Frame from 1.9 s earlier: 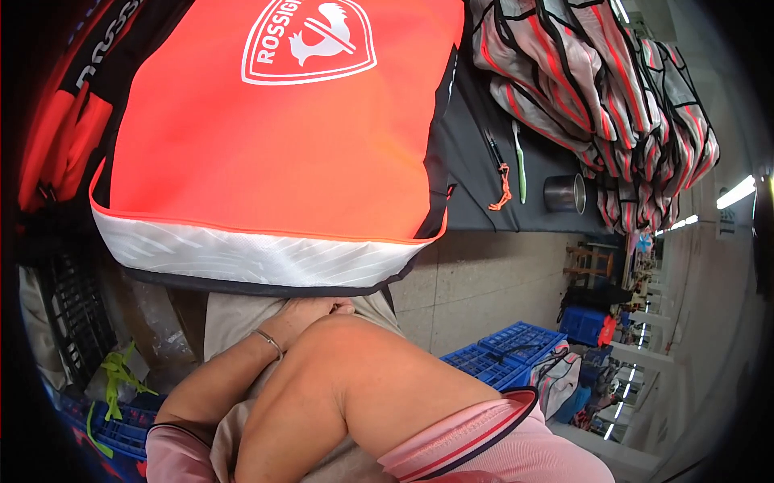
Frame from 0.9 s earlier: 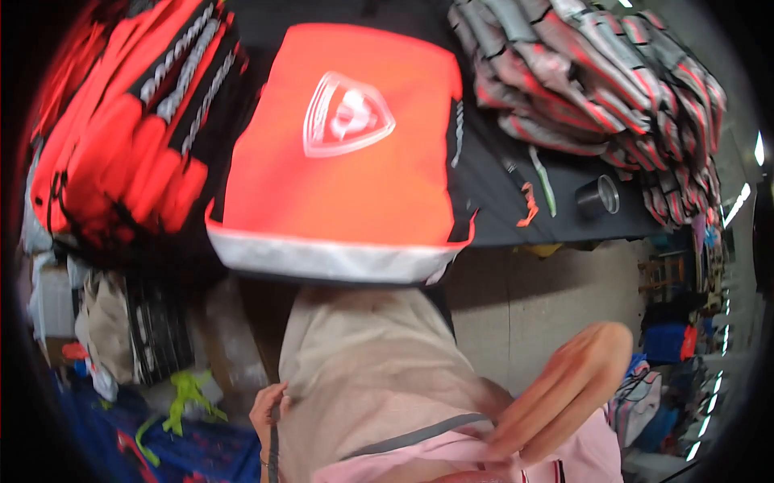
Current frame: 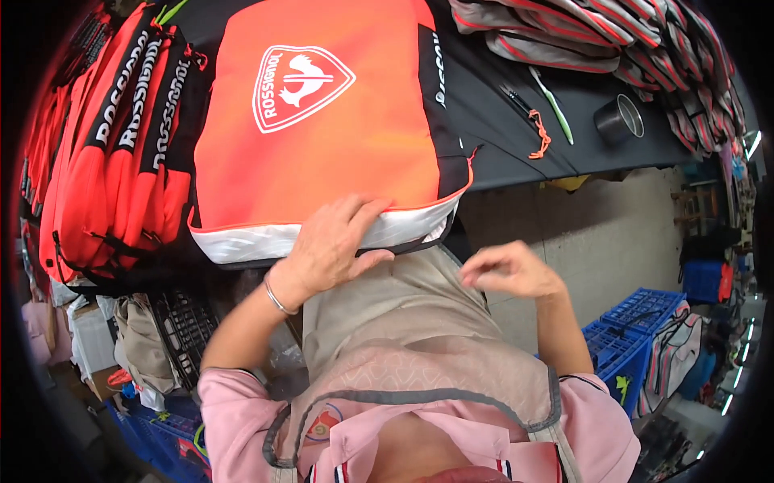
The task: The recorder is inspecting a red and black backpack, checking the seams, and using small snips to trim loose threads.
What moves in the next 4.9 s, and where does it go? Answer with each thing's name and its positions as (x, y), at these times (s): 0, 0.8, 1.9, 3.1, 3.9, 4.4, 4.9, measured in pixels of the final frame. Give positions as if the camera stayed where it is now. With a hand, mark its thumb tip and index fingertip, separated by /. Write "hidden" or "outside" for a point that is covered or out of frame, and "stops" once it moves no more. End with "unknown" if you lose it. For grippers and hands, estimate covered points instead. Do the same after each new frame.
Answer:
red and black backpack: (324, 130) (325, 149) (299, 141) (287, 75) (375, 119) (360, 128) (236, 177)
left hand: (392, 250)/(386, 209) (410, 264)/(395, 238) (272, 47)/outside (316, 130)/(291, 150) (333, 246)/(329, 230) (308, 238)/(309, 227) unknown
right hand: (475, 283)/(461, 274) (444, 248)/(440, 226) outside (350, 48)/(352, 13) (385, 239)/(384, 211) (349, 236)/(353, 225) outside

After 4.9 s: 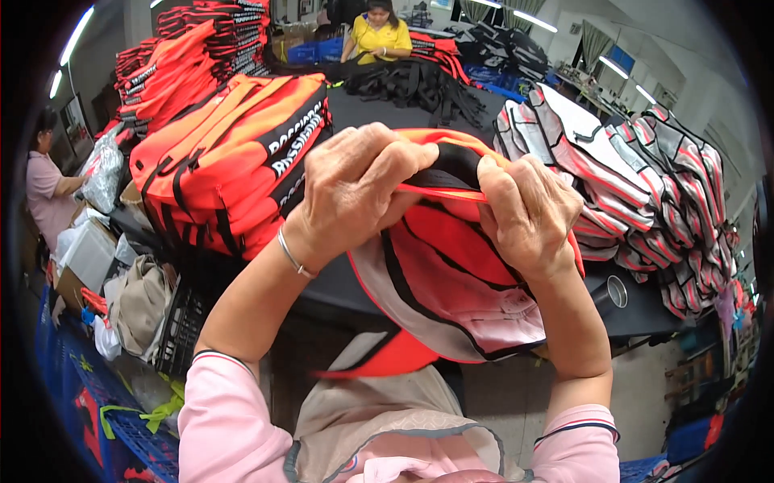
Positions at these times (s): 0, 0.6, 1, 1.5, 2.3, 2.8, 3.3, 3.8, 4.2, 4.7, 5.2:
red and black backpack: (450, 242) (445, 234) (435, 244) (413, 242) (405, 271) (405, 282) (502, 273) (384, 303) (387, 295) (398, 272) (446, 295)
left hand: (417, 181)/(426, 158) (412, 169)/(418, 141) (409, 176)/(401, 146) (295, 140)/(272, 128) (288, 238)/(259, 227) (317, 259)/(283, 239) outside (335, 208)/(334, 185) (341, 293)/(343, 264) (441, 189)/(443, 131) (455, 244)/(495, 214)
right hand: (487, 185)/(490, 183) (477, 184)/(480, 190) (480, 190)/(476, 217) (519, 236)/(533, 207) (543, 271)/(562, 253) (565, 275)/(583, 263) (686, 269)/(684, 266) (498, 214)/(497, 209) (455, 214)/(462, 210) (473, 189)/(471, 168) (498, 251)/(512, 228)

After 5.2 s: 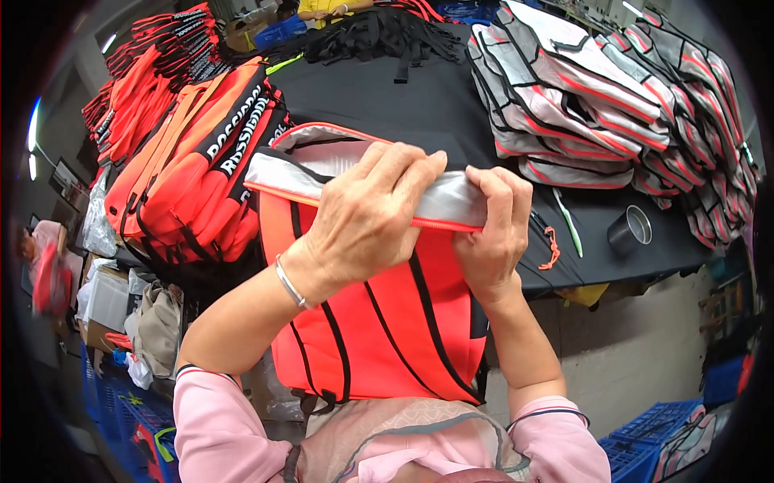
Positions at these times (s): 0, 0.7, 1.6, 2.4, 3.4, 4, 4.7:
red and black backpack: (381, 278) (357, 310) (369, 302) (322, 275) (309, 291) (311, 318) (288, 350)
left hand: (404, 203)/(440, 157) (366, 389)/(356, 382) (393, 333)/(388, 318) (294, 165)/(292, 141) (290, 186)/(282, 166) (271, 266)/(279, 272) (311, 272)/(320, 252)
right hand: (467, 199)/(473, 169) (398, 405)/(401, 397) (363, 224)/(374, 222) (494, 188)/(498, 203) (299, 182)/(299, 172) (298, 273)/(310, 267) (316, 224)/(352, 249)

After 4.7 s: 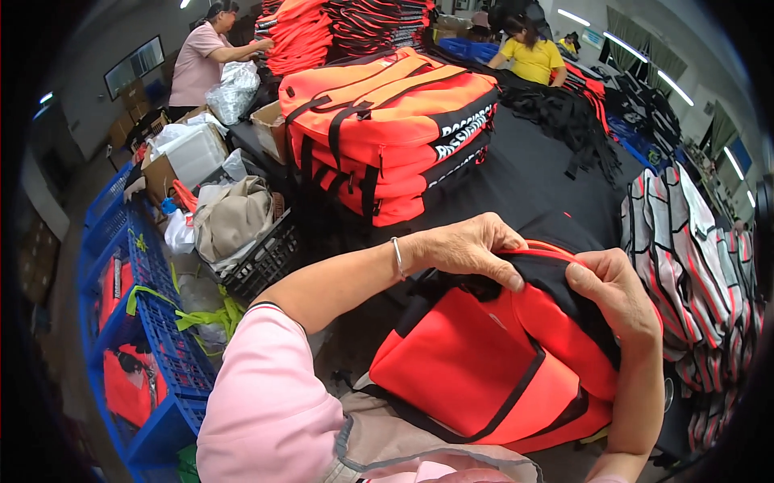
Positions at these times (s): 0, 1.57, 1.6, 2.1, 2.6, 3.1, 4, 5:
red and black backpack: (502, 344) (508, 340) (511, 336) (519, 302) (490, 328) (503, 306) (501, 323) (486, 341)
left hand: (520, 294)/(523, 283) (522, 255)/(528, 244) (521, 254)/(526, 245) (458, 181)/(464, 178) (476, 249)/(487, 233) (522, 226)/(543, 212) (527, 241)/(533, 223) (545, 231)/(545, 220)
right hand: (564, 268)/(568, 299) (539, 260)/(558, 245) (538, 259)/(558, 249) (623, 289)/(620, 285) (566, 290)/(579, 270) (608, 224)/(602, 235) (592, 285)/(592, 264) (617, 350)/(616, 347)

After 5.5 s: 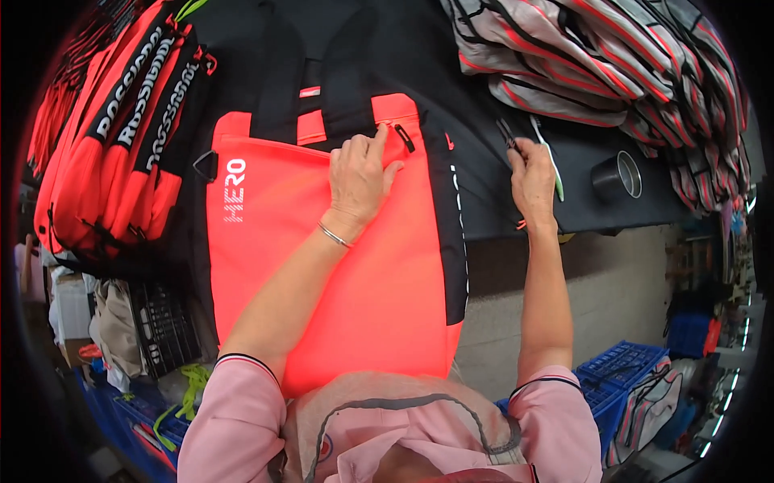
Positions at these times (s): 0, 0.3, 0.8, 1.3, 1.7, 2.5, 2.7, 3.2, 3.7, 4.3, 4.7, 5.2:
red and black backpack: (333, 242) (338, 246) (336, 247) (339, 249) (336, 245) (336, 244) (335, 247) (339, 252) (341, 253) (339, 250) (341, 251) (346, 249)
small black snips with orange cord: (509, 138) (431, 123) (425, 126) (442, 119) (425, 97) (426, 99) (424, 98) (426, 102) (428, 105) (429, 111) (431, 110) (335, 111)
left hand: (395, 163)/(385, 128) (396, 179)/(395, 152) (397, 176)/(393, 153) (399, 173)/(402, 147) (384, 140)/(363, 140) (384, 134)/(372, 131) (383, 125)/(366, 125) (336, 183)/(330, 167) (322, 157)/(313, 159) (301, 155)/(298, 151) (301, 147)/(295, 147) (295, 141)/(292, 144)
right hand: (511, 154)/(515, 141) (411, 127)/(432, 124) (429, 128)/(437, 126) (447, 117)/(464, 120) (398, 116)/(432, 111) (401, 115)/(433, 113) (399, 115)/(430, 112) (405, 120)/(432, 111) (408, 120)/(435, 109) (411, 125)/(437, 115) (412, 122)/(438, 112) (335, 116)/(345, 104)

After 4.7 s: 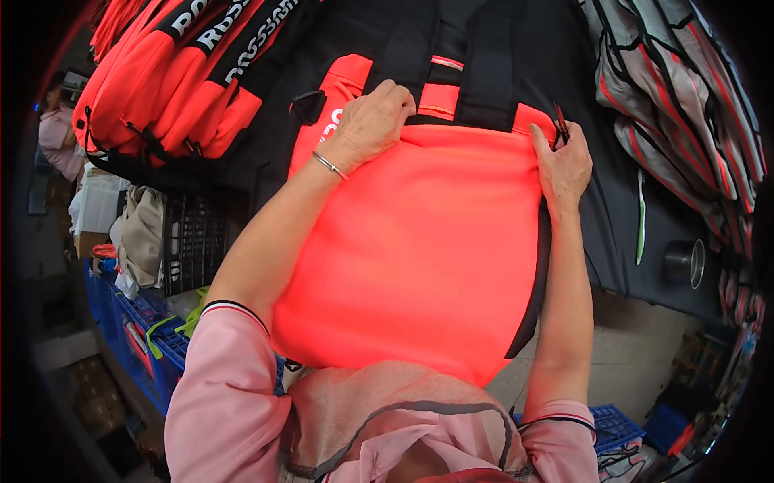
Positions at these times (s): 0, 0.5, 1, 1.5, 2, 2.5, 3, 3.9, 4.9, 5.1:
red and black backpack: (414, 229) (417, 231) (415, 229) (412, 232) (401, 221) (402, 222) (400, 223) (398, 221) (402, 246) (400, 242)
small black snips with orange cord: (561, 126) (478, 89) (428, 109) (465, 89) (459, 107) (455, 108) (455, 107) (453, 106) (363, 214) (370, 191)
left hand: (410, 109)/(403, 106) (405, 101)/(400, 102) (408, 100)/(402, 101) (417, 206)/(412, 212) (365, 91)/(361, 89) (369, 94)/(360, 91) (368, 93)/(358, 72) (374, 91)/(356, 85) (367, 104)/(352, 121) (359, 112)/(354, 135)
right hand: (533, 127)/(559, 127) (465, 92)/(477, 83) (431, 113)/(442, 104) (449, 99)/(470, 85) (474, 112)/(471, 95) (472, 111)/(468, 96) (474, 112)/(469, 95) (472, 108)/(469, 94) (383, 196)/(379, 178) (374, 193)/(374, 163)

